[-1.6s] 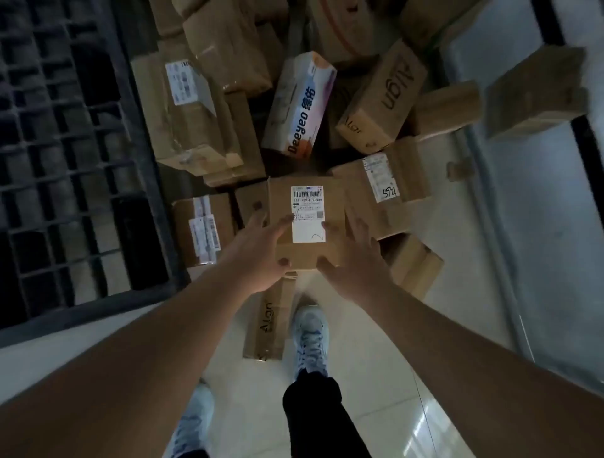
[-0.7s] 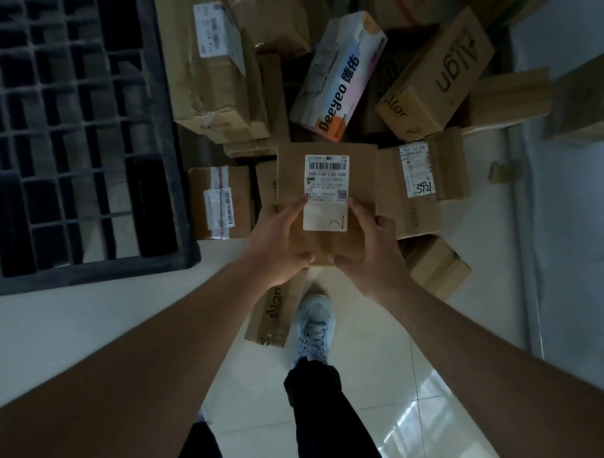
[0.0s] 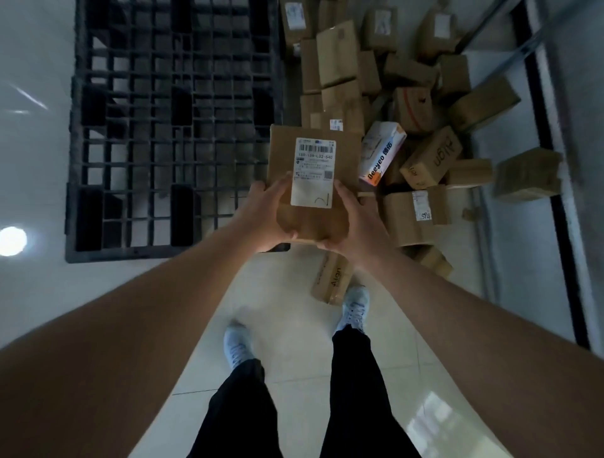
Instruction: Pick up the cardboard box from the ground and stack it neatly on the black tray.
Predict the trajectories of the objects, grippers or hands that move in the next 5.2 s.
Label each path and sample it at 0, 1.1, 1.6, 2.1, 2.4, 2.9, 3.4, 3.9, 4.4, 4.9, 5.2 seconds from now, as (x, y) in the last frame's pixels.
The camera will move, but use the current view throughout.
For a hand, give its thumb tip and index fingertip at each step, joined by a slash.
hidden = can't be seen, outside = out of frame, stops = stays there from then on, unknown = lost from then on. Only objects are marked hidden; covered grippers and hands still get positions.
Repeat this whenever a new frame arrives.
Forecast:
cardboard box with label marked 2: (313, 183) (246, 189) (252, 208) (252, 208) (250, 207) (252, 212) stops
left hand: (299, 236)/(289, 170) (227, 215)/(222, 179) (232, 232)/(231, 202) (233, 233)/(232, 202) (237, 229)/(238, 199) (267, 190)/(273, 153) (407, 248)/(440, 168) (552, 323)/(569, 258) (465, 291)/(473, 245) (356, 273)/(361, 249) (340, 283)/(344, 263)
right hand: (314, 243)/(338, 179) (264, 217)/(261, 186) (269, 232)/(266, 205) (267, 231)/(264, 203) (268, 225)/(263, 198) (311, 206)/(314, 177) (525, 282)/(534, 215) outside (499, 314)/(490, 283) (382, 285)/(376, 268) (357, 292)/(356, 276)

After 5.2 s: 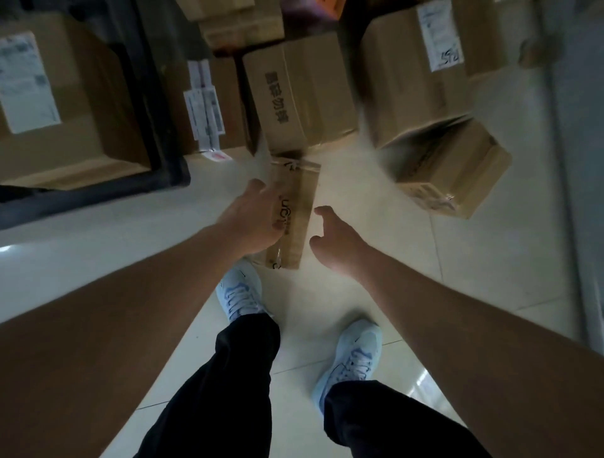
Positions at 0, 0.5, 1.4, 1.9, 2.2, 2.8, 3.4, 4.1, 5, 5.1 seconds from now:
narrow Algn cardboard box with label and X mark: (291, 213) (287, 209) hidden hidden hidden hidden hidden outside outside outside
left hand: (282, 227)/(285, 186) (298, 252)/(274, 180) unknown
right hand: (319, 238)/(318, 207) (315, 236)/(303, 221) unknown

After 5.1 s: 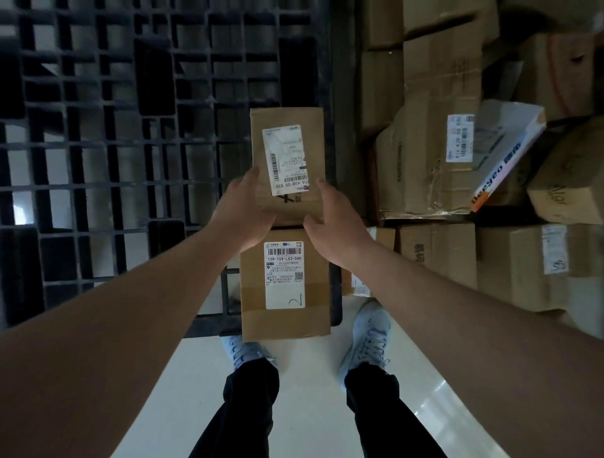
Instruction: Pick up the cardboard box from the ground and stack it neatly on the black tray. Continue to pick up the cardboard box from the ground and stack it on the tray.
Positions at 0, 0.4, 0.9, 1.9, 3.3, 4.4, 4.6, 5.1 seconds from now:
wide cardboard box with Chinese print and red-cornered label: (438, 252) (438, 252) (438, 252) (438, 252) (427, 261) outside hidden hidden
left hand: (267, 214)/(256, 161) (283, 190)/(286, 104) unknown
right hand: (306, 219)/(318, 178) (366, 237)/(376, 168) unknown

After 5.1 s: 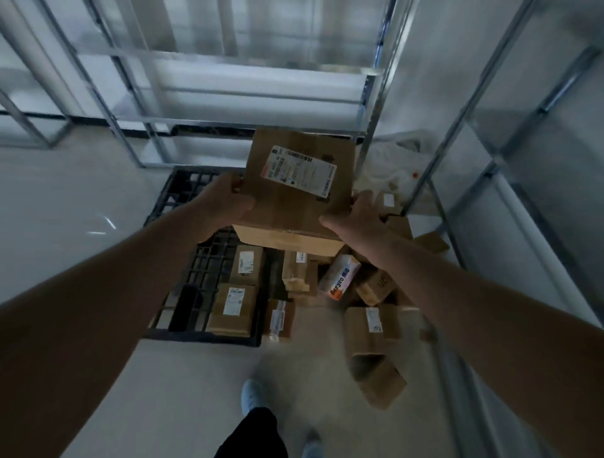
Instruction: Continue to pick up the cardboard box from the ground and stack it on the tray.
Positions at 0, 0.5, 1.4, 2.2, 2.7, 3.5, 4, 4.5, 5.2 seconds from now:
wide cardboard box with Chinese print and red-cornered label: (295, 189) (167, 217) (134, 247) (174, 289) (191, 299) (195, 299) stops
left hand: (252, 204)/(250, 186) (126, 256)/(111, 209) (94, 269)/(98, 238) (154, 287)/(157, 287) (168, 298)/(172, 295) (171, 298)/(175, 295) (166, 274)/(171, 264) (130, 231)/(145, 218) (174, 272)/(221, 240)
right hand: (320, 217)/(348, 198) (189, 250)/(219, 222) (133, 274)/(165, 247) (177, 293)/(191, 286) (192, 304)/(211, 299) (191, 305)/(201, 303) (176, 282)/(186, 280) (137, 247)/(161, 250) (183, 295)/(230, 300)

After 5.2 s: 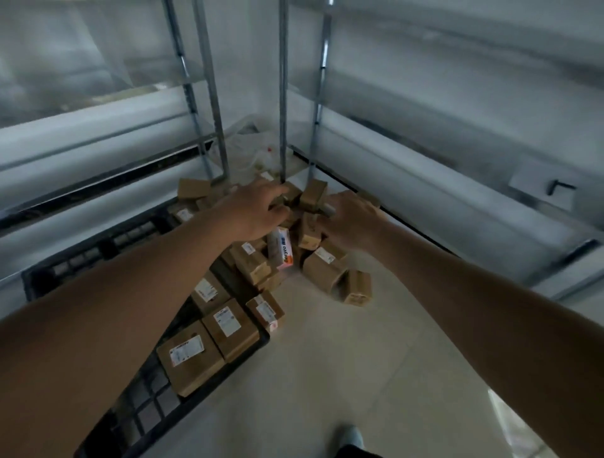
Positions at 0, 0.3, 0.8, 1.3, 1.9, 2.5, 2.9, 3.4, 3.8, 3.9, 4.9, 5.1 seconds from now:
cardboard box with label marked 5921: (325, 265) (325, 265) (325, 265) (325, 265) (325, 265) (325, 265) (322, 268) (315, 224) (316, 172) (319, 159) (270, 187) (226, 231)
left hand: (290, 208)/(286, 187) (364, 193)/(357, 174) (356, 180)/(351, 171) (336, 181)/(329, 179) (331, 244)/(323, 240) (329, 273)/(319, 263) (331, 270)/(318, 263) (325, 226)/(309, 215) (339, 178)/(316, 156) (346, 166)/(320, 142) (329, 208)/(283, 167) (288, 258)/(231, 207)
right hand: (310, 212)/(321, 212) (384, 202)/(389, 198) (372, 187)/(372, 180) (352, 186)/(352, 186) (343, 234)/(340, 237) (336, 264)/(329, 259) (336, 262)/(328, 254) (333, 220)/(326, 206) (346, 172)/(335, 152) (353, 159)/(340, 137) (336, 195)/(304, 158) (296, 242)/(258, 203)

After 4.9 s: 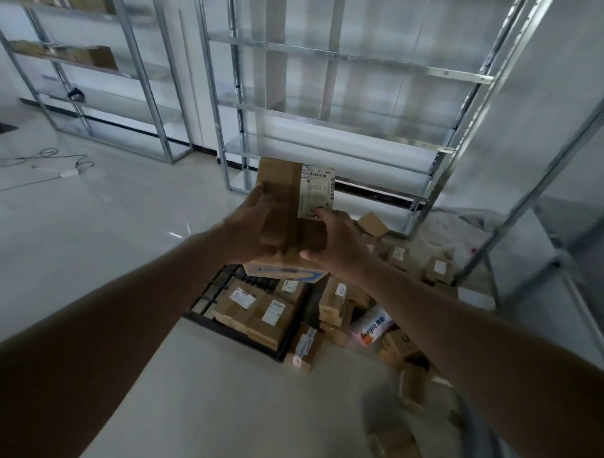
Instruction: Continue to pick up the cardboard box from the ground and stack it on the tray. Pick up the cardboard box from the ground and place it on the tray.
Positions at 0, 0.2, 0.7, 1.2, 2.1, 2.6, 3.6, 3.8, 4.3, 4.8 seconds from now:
cardboard box with label marked 5921: (292, 217) (231, 213) (187, 204) (181, 204) (200, 272) (206, 280) stops
left hand: (279, 255)/(277, 199) (216, 249)/(221, 191) (171, 229)/(181, 190) (164, 220)/(175, 195) (187, 275)/(195, 266) (194, 283)/(202, 274) (195, 282)/(203, 275) (195, 283)/(203, 275) (198, 274)/(205, 266) (189, 240)/(199, 232)
right hand: (300, 255)/(314, 212) (236, 250)/(250, 209) (184, 229)/(198, 203) (176, 214)/(189, 196) (196, 275)/(211, 273) (204, 280)/(213, 282) (208, 281)/(219, 284) (207, 281)/(219, 284) (206, 277)/(213, 280) (192, 242)/(206, 241)

